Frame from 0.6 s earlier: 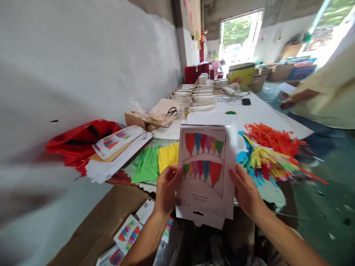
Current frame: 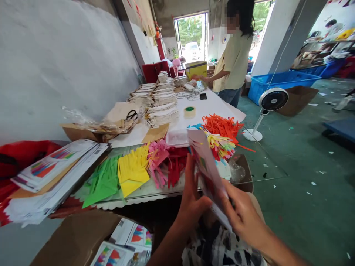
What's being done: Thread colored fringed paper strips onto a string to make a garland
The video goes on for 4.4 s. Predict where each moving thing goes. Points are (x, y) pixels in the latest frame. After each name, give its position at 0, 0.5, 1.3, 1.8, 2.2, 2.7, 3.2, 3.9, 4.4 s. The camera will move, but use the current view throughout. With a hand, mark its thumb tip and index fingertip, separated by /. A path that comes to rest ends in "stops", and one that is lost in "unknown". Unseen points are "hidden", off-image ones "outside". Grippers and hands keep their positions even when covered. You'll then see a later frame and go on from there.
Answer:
white packaging box with garland picture: (208, 176) (218, 182) (222, 186) (225, 175) (220, 182) (223, 184) (264, 159) (306, 198) (260, 197)
left hand: (207, 196)/(189, 154) (215, 176)/(213, 171) (217, 172)/(225, 172) (218, 170)/(225, 166) (203, 162)/(207, 163) (201, 159)/(206, 160) (232, 187)/(227, 168) (297, 211)/(261, 159) (260, 170)/(256, 166)
right hand: (218, 195)/(208, 175) (227, 177)/(229, 158) (230, 169)/(231, 170) (232, 167)/(233, 170) (244, 167)/(246, 148) (234, 170)/(232, 159) (292, 160)/(285, 156) (320, 218)/(318, 201) (301, 193)/(308, 178)

